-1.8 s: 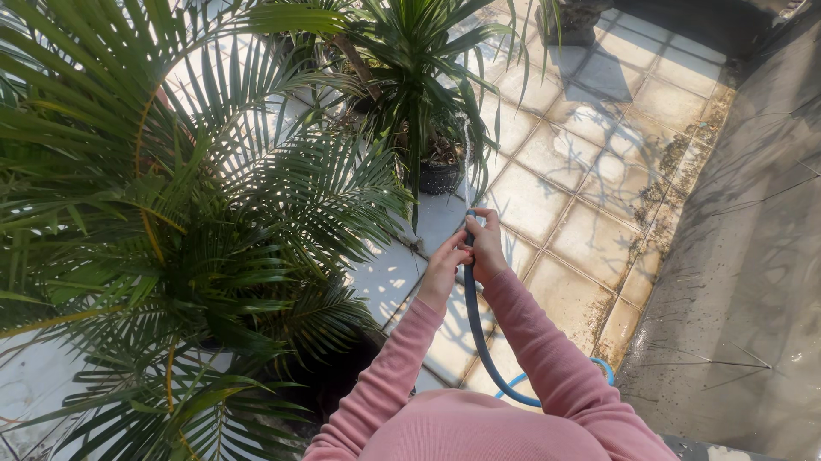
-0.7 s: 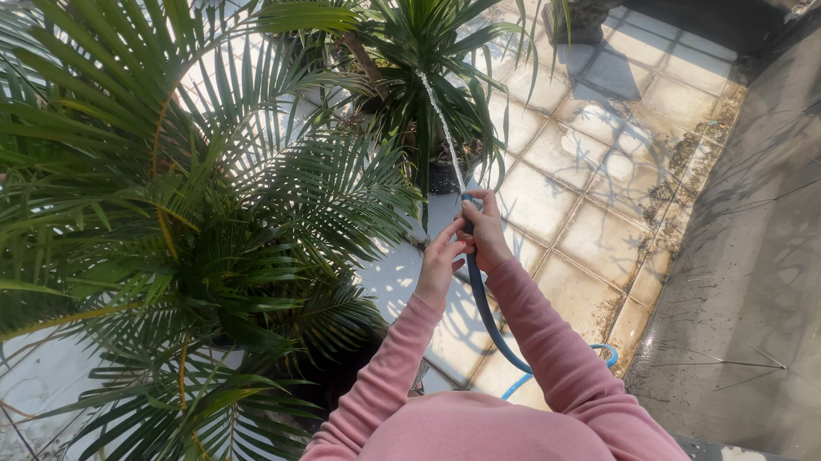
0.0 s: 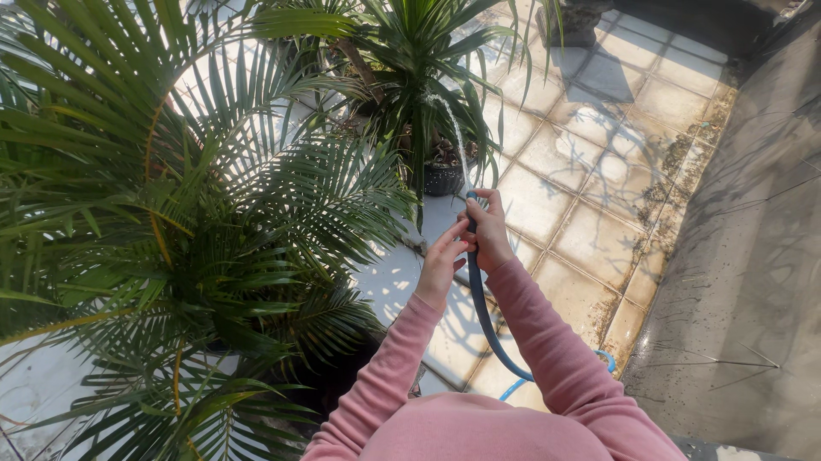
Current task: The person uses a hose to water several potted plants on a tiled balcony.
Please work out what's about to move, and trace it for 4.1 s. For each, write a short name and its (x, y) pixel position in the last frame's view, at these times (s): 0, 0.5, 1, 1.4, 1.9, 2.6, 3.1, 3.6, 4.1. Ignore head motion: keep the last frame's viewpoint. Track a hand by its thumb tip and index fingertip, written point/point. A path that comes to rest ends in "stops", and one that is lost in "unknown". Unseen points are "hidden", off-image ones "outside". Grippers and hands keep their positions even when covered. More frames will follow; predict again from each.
blue garden hose: (478, 295) (479, 293) (478, 296) (475, 298) (478, 282) (473, 258) (473, 240) (463, 242) (461, 245)
left hand: (460, 243)/(466, 222) (466, 242)/(473, 222) (470, 244)/(476, 225) (467, 246)/(472, 227) (460, 237)/(464, 211) (464, 223)/(460, 183) (455, 215)/(454, 184) (451, 218)/(462, 207) (453, 224)/(465, 217)
right hand: (469, 201)/(472, 197) (476, 200)/(478, 196) (480, 204)/(483, 200) (474, 208)/(478, 204) (463, 187)/(466, 180) (463, 153)/(466, 144) (470, 127)/(475, 121) (457, 138)/(461, 132) (454, 144)/(457, 139)

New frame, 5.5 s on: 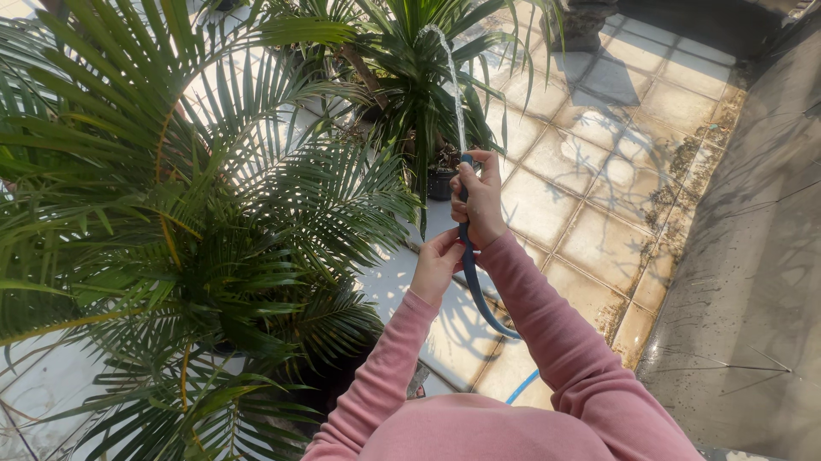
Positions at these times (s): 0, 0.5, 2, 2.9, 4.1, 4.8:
blue garden hose: (470, 265) (466, 269) (471, 284) (478, 300) (472, 294) (451, 250)
left hand: (461, 241)/(471, 231) (457, 246)/(468, 237) (466, 258)/(476, 257) (476, 272)/(485, 274) (468, 268)/(477, 266) (466, 265)/(466, 261)
right hand: (462, 165)/(466, 160) (448, 171)/(452, 165) (459, 190)/(463, 186) (470, 210)/(475, 208) (461, 204)/(464, 201) (451, 155)/(456, 150)

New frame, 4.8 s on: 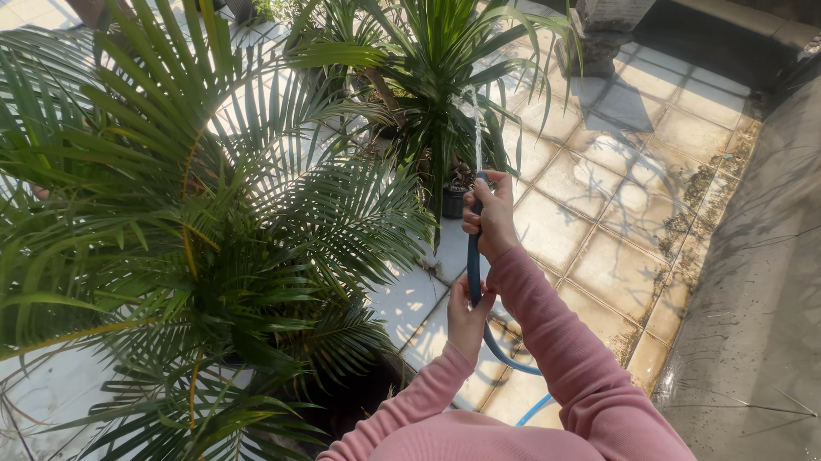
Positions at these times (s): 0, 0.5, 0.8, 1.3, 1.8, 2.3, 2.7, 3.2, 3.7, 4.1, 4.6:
blue garden hose: (473, 275) (463, 244) (475, 198) (502, 180) (512, 186) (512, 196) (495, 186) (471, 147) (400, 67) (386, 50) (399, 31)
left hand: (487, 291)/(487, 286) (481, 280)/(481, 288) (490, 233)/(486, 243) (519, 217)/(513, 230) (530, 223)/(526, 232) (528, 233)/(526, 238) (508, 204)/(508, 206) (482, 168)/(482, 169) (400, 76)/(409, 96) (385, 56)/(395, 78) (398, 33)/(408, 53)
right hand: (478, 181)/(482, 176) (459, 125)/(462, 122) (477, 63)/(482, 60) (492, 60)/(495, 57) (503, 74)/(506, 69) (501, 82)/(504, 78) (484, 87)/(486, 84) (463, 64)/(466, 61) outside outside outside

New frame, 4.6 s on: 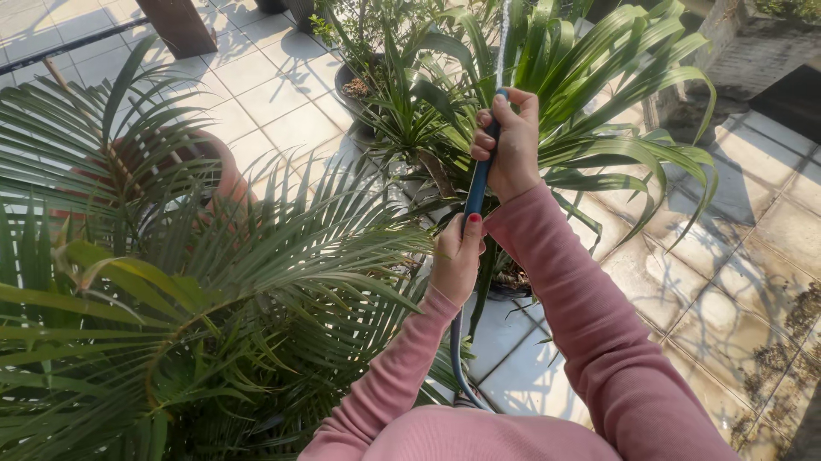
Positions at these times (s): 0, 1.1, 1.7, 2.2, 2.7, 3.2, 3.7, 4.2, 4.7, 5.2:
blue garden hose: (475, 201) (486, 209) (512, 213) (520, 217) (506, 205) (508, 181) (511, 177) (506, 179) (520, 166) (574, 107)
left hand: (474, 216)/(482, 235) (488, 222)/(493, 242) (517, 227)/(518, 246) (525, 231)/(527, 250) (509, 220)/(512, 239) (513, 195)/(515, 215) (514, 191)/(518, 209) (507, 194)/(511, 214) (523, 178)/(527, 198) (580, 122)/(577, 149)
right hand: (501, 97)/(504, 94) (503, 112)/(505, 111) (531, 119)/(531, 116) (535, 120)/(534, 118) (521, 106)/(522, 103) (532, 73)/(532, 72) (534, 67)/(534, 65) (529, 72)/(529, 70) (555, 50)/(556, 50) outside

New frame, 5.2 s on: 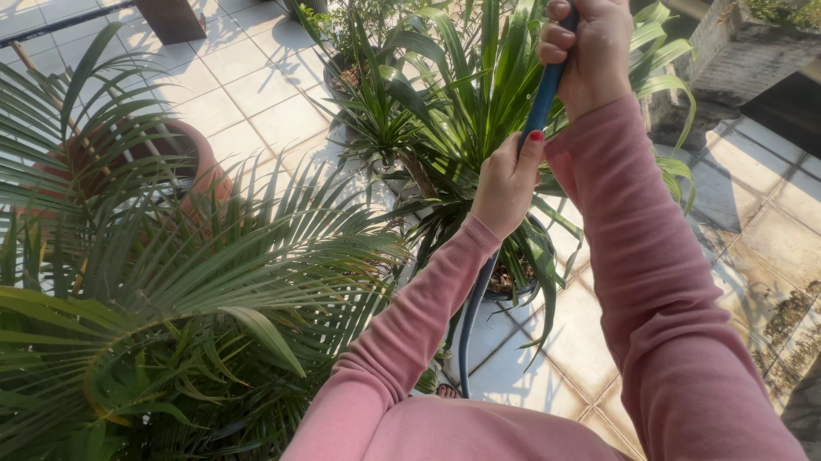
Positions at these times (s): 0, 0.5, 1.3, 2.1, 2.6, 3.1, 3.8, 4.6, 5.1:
blue garden hose: (536, 118) (544, 122) (559, 141) (533, 150) (498, 134) stops
left hand: (537, 135)/(538, 163) (544, 140)/(545, 166) (565, 159)/(564, 182) (539, 165)/(539, 188) (497, 145)/(498, 168) (492, 139)/(495, 163) (493, 143)/(495, 167) (494, 146)/(496, 171) (487, 145)/(491, 171)
right hand: outside outside (594, 14)/(592, 11) (554, 39)/(552, 36) (519, 32)/(517, 30) (520, 29)/(519, 27) (523, 30)/(521, 29) stops

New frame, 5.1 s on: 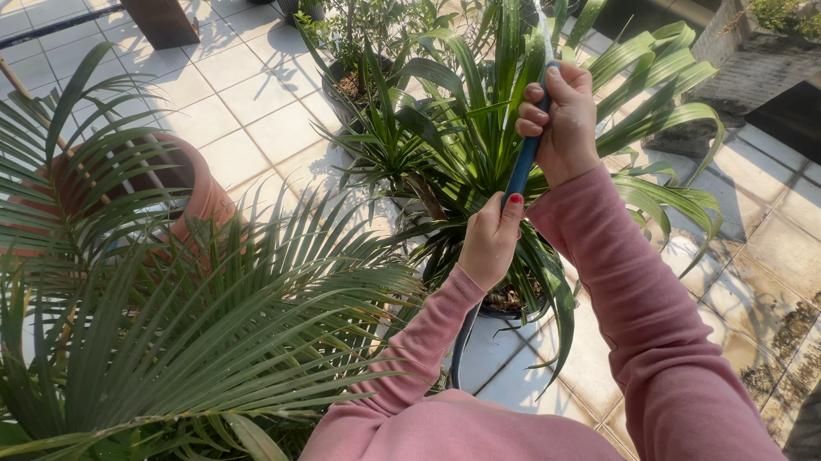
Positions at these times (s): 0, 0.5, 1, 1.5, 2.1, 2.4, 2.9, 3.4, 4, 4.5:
blue garden hose: (518, 178) (524, 177) (505, 173) (506, 172) (511, 168) (499, 167) (483, 167) (496, 171) stops
left hand: (517, 196)/(518, 221) (521, 195)/(522, 221) (500, 191)/(503, 217) (501, 188)/(505, 214) (508, 184)/(512, 209) (496, 184)/(502, 207) (481, 184)/(487, 209) (492, 187)/(496, 212) stops
right hand: (556, 69)/(554, 67) (563, 69)/(563, 67) (545, 72)/(546, 72) (545, 69)/(546, 69) (549, 59)/(549, 57) (532, 57)/(532, 57) (511, 60)/(512, 59) (530, 61)/(531, 60) (528, 62)/(526, 62) (525, 65)/(524, 65)

